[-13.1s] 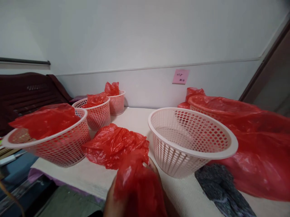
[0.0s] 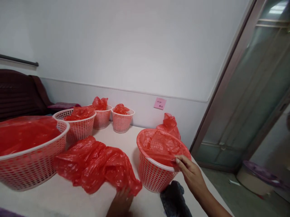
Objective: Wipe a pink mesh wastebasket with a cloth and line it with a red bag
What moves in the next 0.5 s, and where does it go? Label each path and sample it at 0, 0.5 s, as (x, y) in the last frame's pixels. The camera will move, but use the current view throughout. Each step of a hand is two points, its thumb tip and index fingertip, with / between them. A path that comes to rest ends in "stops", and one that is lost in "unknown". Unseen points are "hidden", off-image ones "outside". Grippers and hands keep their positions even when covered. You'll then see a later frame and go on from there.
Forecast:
left hand: (128, 211)/(134, 195) (118, 204)/(123, 188)
right hand: (175, 158)/(173, 162) (173, 141)/(172, 145)

